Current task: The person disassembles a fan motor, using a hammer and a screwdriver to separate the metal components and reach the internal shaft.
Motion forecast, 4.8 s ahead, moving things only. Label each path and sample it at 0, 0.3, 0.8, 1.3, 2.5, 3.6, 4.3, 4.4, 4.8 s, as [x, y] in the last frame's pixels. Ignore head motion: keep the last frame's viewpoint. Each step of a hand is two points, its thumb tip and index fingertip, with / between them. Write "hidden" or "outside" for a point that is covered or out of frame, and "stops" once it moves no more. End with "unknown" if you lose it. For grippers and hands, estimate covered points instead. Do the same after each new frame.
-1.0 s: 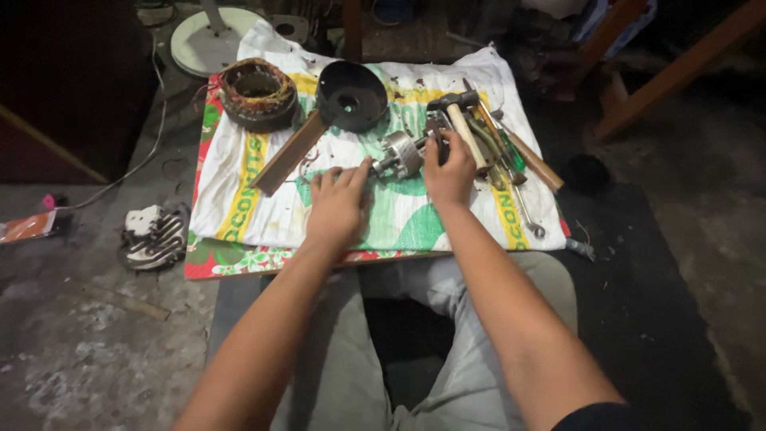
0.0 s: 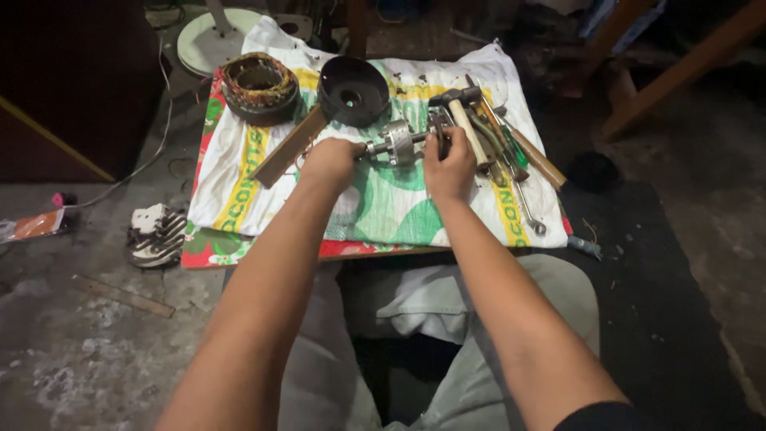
silver motor rotor with shaft: [400, 142] [398, 145] [412, 135] [416, 134] [409, 143] [407, 142] [407, 141] [406, 140] [413, 142]
left hand: [351, 158]/[362, 151] [350, 163]/[363, 158] [425, 157]/[410, 119] [415, 166]/[414, 122] [404, 165]/[407, 131] [405, 163]/[408, 123] [422, 159]/[417, 128] [422, 146]/[418, 131] [427, 146]/[418, 140]

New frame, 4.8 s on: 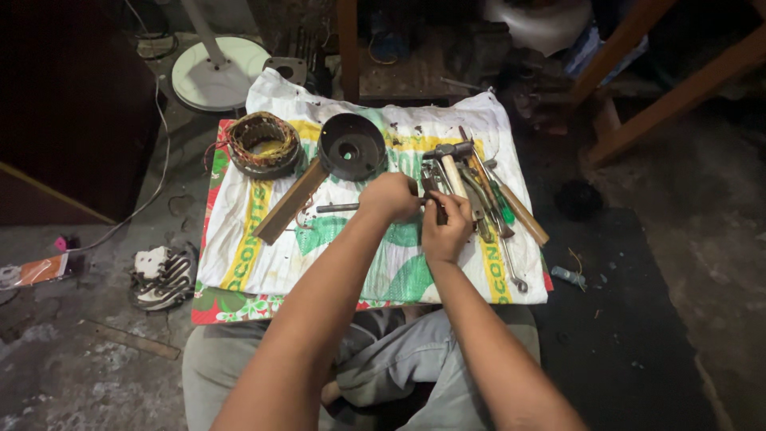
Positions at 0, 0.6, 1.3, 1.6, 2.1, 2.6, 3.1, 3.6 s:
left hand: [422, 205]/[413, 197] [403, 235]/[407, 189] stops

